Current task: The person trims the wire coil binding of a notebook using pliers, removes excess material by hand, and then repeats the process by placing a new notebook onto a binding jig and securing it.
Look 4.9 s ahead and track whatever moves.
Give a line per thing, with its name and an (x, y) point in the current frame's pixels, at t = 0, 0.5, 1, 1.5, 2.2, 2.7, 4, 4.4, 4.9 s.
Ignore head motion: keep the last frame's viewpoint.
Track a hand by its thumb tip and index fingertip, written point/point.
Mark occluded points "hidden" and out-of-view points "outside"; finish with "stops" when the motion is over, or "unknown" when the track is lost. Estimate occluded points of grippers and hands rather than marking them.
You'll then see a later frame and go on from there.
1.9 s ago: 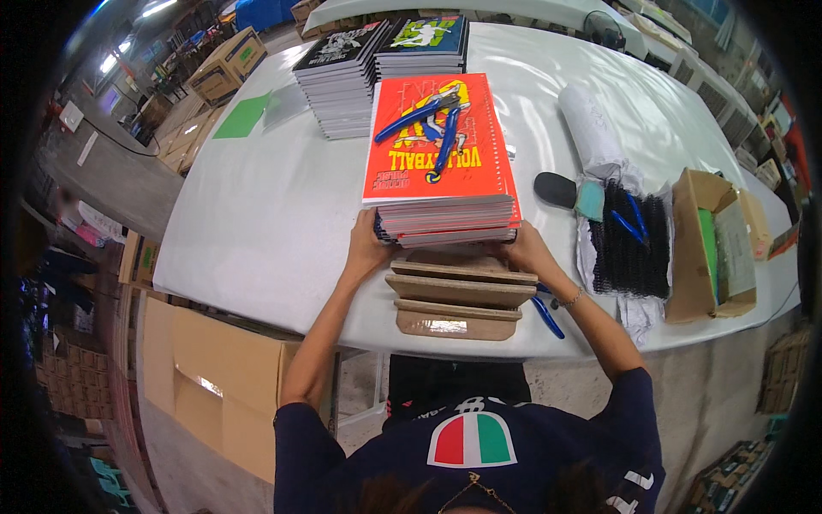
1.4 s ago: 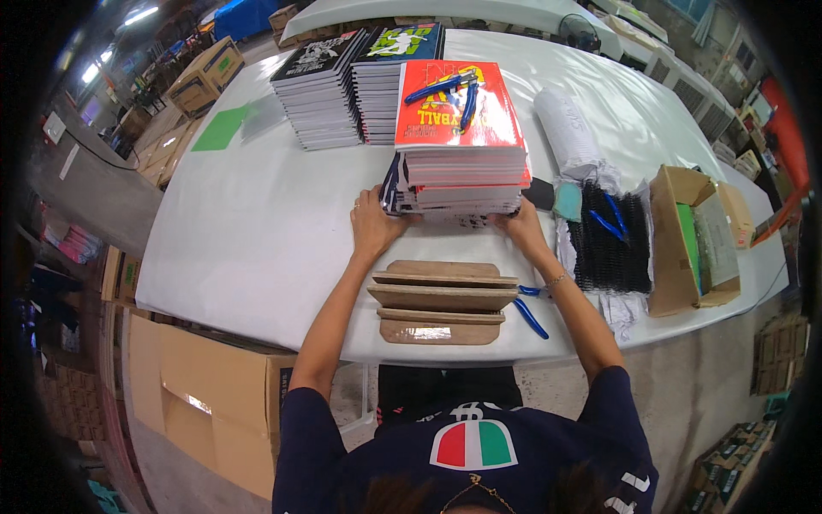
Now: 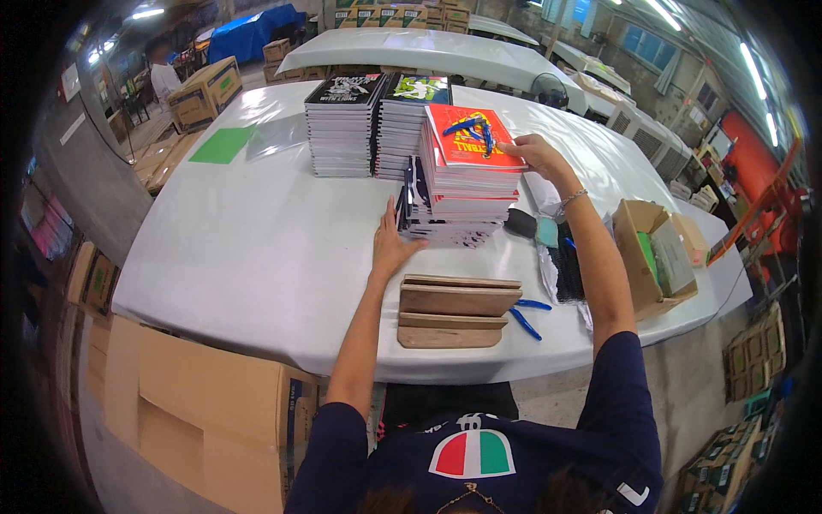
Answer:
red volleyball notebook: (471, 135) (482, 109) (557, 104) (584, 207) (541, 265) (499, 275) (421, 286) stops
blue-handled pliers: (473, 128) (473, 128) (473, 128) (440, 134) (492, 143) (472, 134) stops
left hand: (426, 244)/(389, 196) (396, 243)/(357, 214) (381, 165)/(384, 161) (409, 144)/(398, 154) (460, 133)/(444, 118) (385, 243)/(385, 230) (354, 257)/(367, 248) (353, 257)/(370, 253) (351, 259)/(370, 269)
right hand: (495, 143)/(505, 151) (505, 110)/(510, 103) (594, 122)/(596, 108) (618, 232)/(622, 217) (595, 268)/(594, 254) (551, 272)/(540, 254) (586, 249)/(585, 245) (584, 264)/(597, 238) (603, 290)/(610, 285)

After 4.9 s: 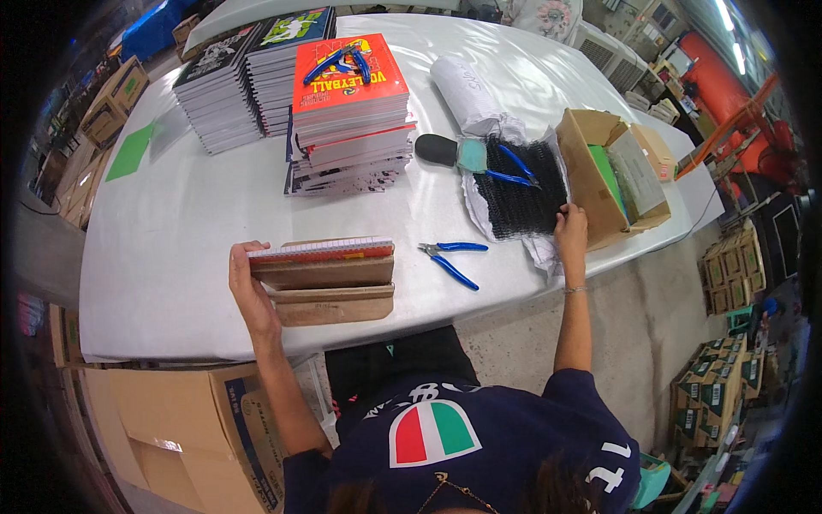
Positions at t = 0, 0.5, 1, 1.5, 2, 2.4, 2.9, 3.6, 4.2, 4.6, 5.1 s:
wooden slotted binding jig: (330, 285) (330, 285) (330, 285) (330, 285) (307, 287) (311, 285) (302, 287) (306, 292) (309, 296) (311, 303) (313, 304)
black wire coil: hidden hidden (507, 227) (439, 235) (445, 242) (445, 252) (436, 242) (450, 249) (455, 253) (445, 245) (448, 247)
teal pad: (471, 154) (471, 154) (471, 154) (471, 154) (471, 154) (471, 154) (471, 154) (467, 153) (432, 203) (459, 146) hidden
left hand: (231, 250)/(257, 252) (231, 244)/(256, 251) (337, 252)/(292, 222) (396, 248)/(366, 236) (395, 254)/(381, 249) (390, 270)/(382, 261) (395, 254)/(382, 238) (397, 261)/(386, 247) stops
right hand: (555, 214)/(563, 208) (568, 202)/(573, 203) (548, 183)/(553, 162) (418, 235)/(404, 225) (421, 242)/(403, 232) (430, 254)/(403, 253) (420, 251)/(409, 245) (456, 179)/(456, 143) (463, 204)/(411, 180) (445, 158)/(447, 136) (435, 154)/(429, 125)

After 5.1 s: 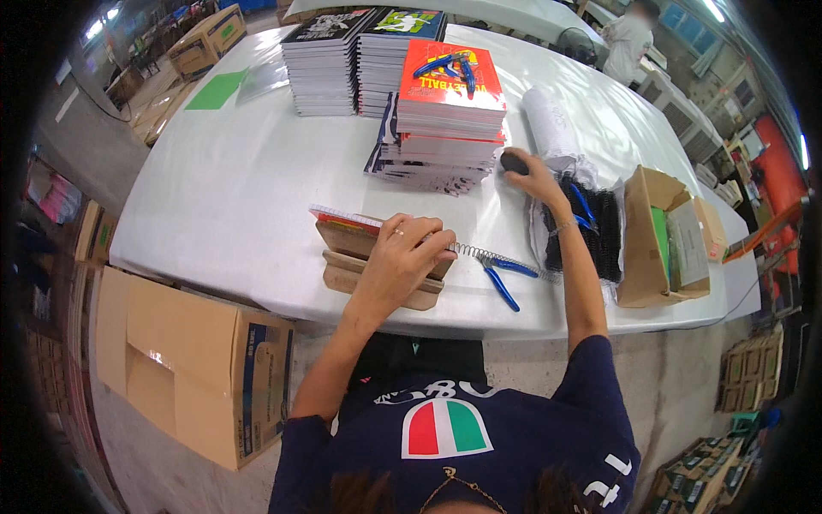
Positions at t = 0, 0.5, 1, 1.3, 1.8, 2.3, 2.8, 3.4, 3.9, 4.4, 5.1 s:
red volleyball notebook: (379, 229) (380, 232) (382, 227) (386, 226) (381, 227) (387, 225) (391, 226) (397, 220) (385, 225) (396, 223) (388, 220)
black wire coil: (503, 260) (511, 267) (489, 259) (490, 266) (494, 275) (482, 260) (476, 249) (473, 234) (450, 234) (443, 222) (425, 225)
black rubber pad: (515, 163) (452, 241) (451, 227) (425, 244) (442, 240) (439, 241) (445, 230) (451, 214) (405, 215) (418, 204) (386, 210)
left hand: (455, 259)/(449, 239) (434, 249)/(414, 229) (436, 250)/(411, 229) (440, 250)/(413, 227) (438, 251)/(411, 227) (438, 248)/(413, 220) (422, 240)/(400, 214) (407, 225)/(377, 199) (393, 223)/(364, 189) (382, 216)/(344, 169) (349, 202)/(327, 167)
right hand: (508, 176)/(509, 148) (475, 237)/(442, 212) (512, 234)/(456, 173) (503, 228)/(473, 181) (456, 238)/(466, 225) (455, 224)/(447, 222) (443, 224)/(437, 211) (433, 215)/(438, 192) (422, 213)/(416, 198) (420, 178)/(411, 184) (384, 193)/(398, 200)

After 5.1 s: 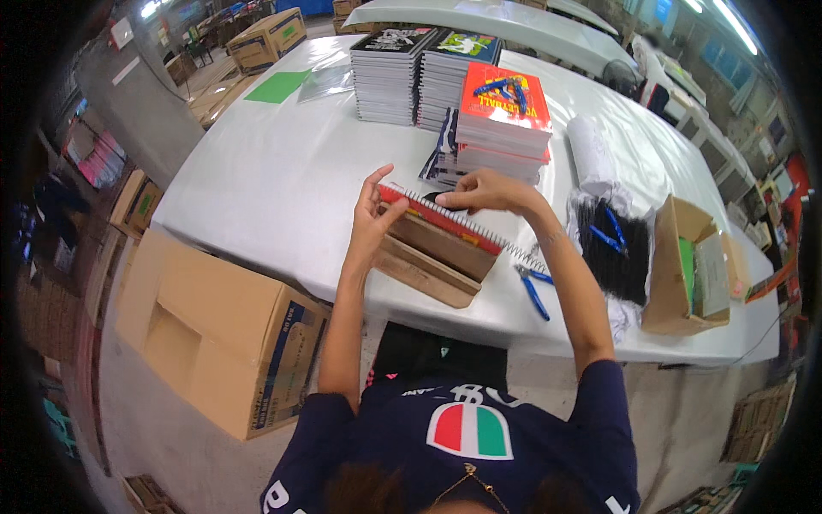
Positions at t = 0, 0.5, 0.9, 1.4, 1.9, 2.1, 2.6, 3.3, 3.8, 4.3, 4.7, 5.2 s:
red volleyball notebook: (439, 220) (434, 223) (436, 220) (435, 222) (458, 229) (459, 228) (459, 228) (457, 228) (319, 149) (323, 192) stops
red volleyball notebook: (505, 95) (505, 95) (505, 95) (505, 95) (505, 95) (505, 95) (505, 95) (505, 95) (505, 95) (500, 95) (514, 87) (561, 40)
blue-handled pliers: (533, 284) (533, 284) (533, 284) (533, 284) (528, 278) (541, 285) (405, 244) (542, 262) stops
wooden slotted binding jig: (432, 258) (426, 260) (429, 258) (427, 259) (452, 264) stops
black wire coil: (473, 227) (460, 226) (457, 219) (446, 215) (464, 219) (464, 217) (462, 217) (459, 215) (276, 140) (295, 186) (304, 184) (304, 184)
black rubber pad: (446, 200) (408, 188) (421, 188) (410, 182) (418, 203) stops
left hand: (406, 198)/(388, 164) (401, 202)/(389, 167) (397, 200)/(387, 168) (394, 199)/(386, 172) (411, 228)/(403, 218) (407, 225)/(402, 213) (408, 230)/(412, 213) (405, 229)/(410, 214) (268, 185)/(268, 184) (292, 210)/(290, 213) (292, 212)/(275, 206) (285, 213)/(259, 201)
right hand: (440, 192)/(450, 202) (408, 192)/(442, 197) (407, 173)/(431, 190) (412, 186)/(431, 191) (526, 282)/(541, 260) (532, 296)/(550, 275) (407, 267)/(425, 234) (525, 269)/(543, 250) (580, 169)/(586, 156) (537, 106)/(540, 115) (547, 83)/(553, 77) (615, 57)/(614, 32)

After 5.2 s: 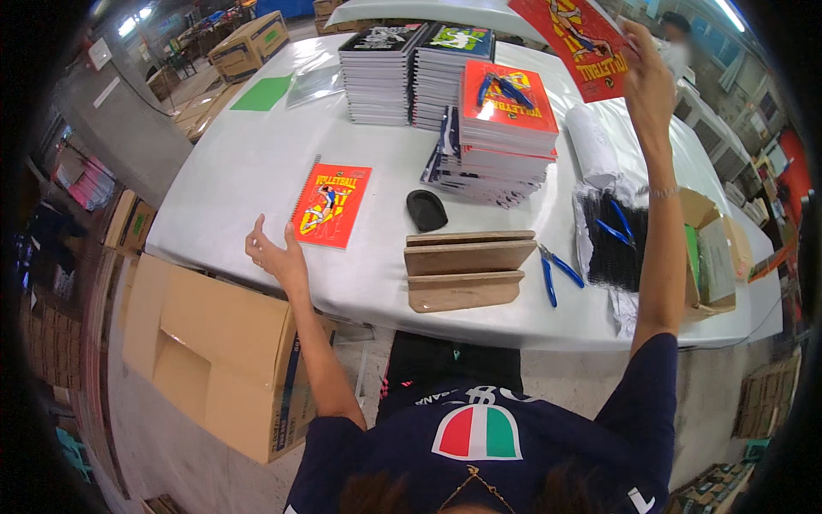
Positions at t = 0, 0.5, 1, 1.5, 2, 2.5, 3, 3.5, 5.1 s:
red volleyball notebook: (578, 39) (550, 223) (455, 240) (437, 242) (447, 242) (448, 241) (443, 240) (443, 241) (444, 230)
wooden slotted binding jig: (466, 270) (466, 270) (464, 277) (432, 272) stops
black wire coil: hidden hidden hidden hidden hidden (578, 268) (554, 260) (557, 267) (557, 278)
black rubber pad: (426, 209) (426, 209) (426, 209) (426, 209) (426, 209) (426, 209) (426, 209) (426, 209) (474, 208)
left hand: (289, 225)/(260, 215) (340, 236)/(315, 221) (429, 261)/(402, 214) (375, 221)/(364, 192) (369, 207)/(381, 192) (420, 223)/(390, 188) (518, 264)/(501, 242) (512, 267)/(507, 254) (529, 262)/(516, 250)
right hand: (627, 54)/(627, 28) (606, 208)/(604, 197) (506, 240)/(495, 216) (636, 274)/(648, 267) (665, 271)/(668, 267) (588, 237)/(588, 214) (537, 259)/(528, 245) (537, 265)/(531, 256) (479, 221)/(463, 203)

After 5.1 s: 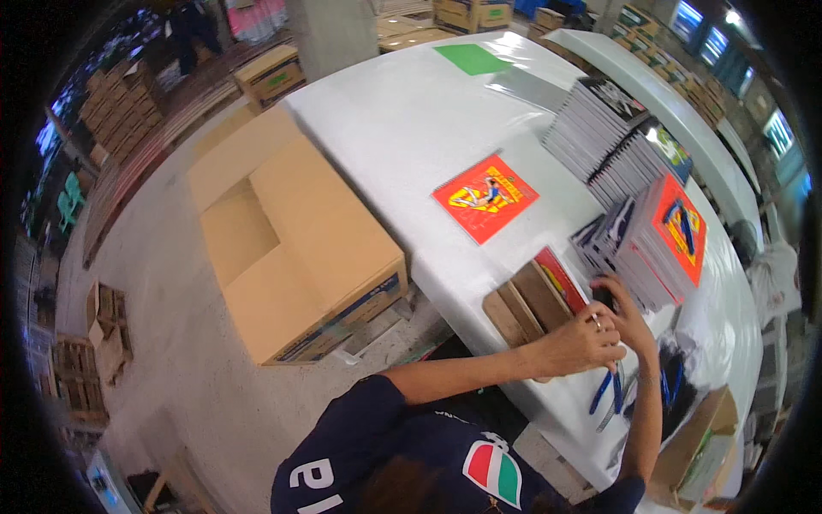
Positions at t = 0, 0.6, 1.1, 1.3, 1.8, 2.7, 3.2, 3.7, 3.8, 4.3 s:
wooden slotted binding jig: (533, 312) (533, 312) (533, 312) (533, 312) (533, 312) (550, 328) (562, 332) (575, 341) stops
black wire coil: (622, 396) (626, 398) (625, 379) (619, 374) (616, 374) (615, 350) (620, 356) (637, 370) (618, 358) (606, 359)
black rubber pad: (604, 296) (633, 349) (630, 354) (620, 341) (616, 342) (624, 331) (607, 312) (610, 308) (592, 308) (587, 295)
left hand: (613, 368)/(612, 352) (614, 368)/(613, 352) (605, 357)/(608, 330) (603, 356)/(612, 320) (602, 353)/(621, 306) (585, 340)/(613, 290) (575, 328)/(600, 267) (566, 319)/(590, 257) (560, 316)/(587, 258) (558, 303)/(579, 248)
right hand: (596, 306)/(595, 283) (635, 351)/(631, 334) (641, 349)/(631, 339) (623, 337)/(621, 337) (623, 339)/(623, 335) (606, 324)/(606, 317) (592, 312)/(595, 305) (588, 308)/(593, 302) (584, 305)/(587, 296) (588, 279)/(579, 286)

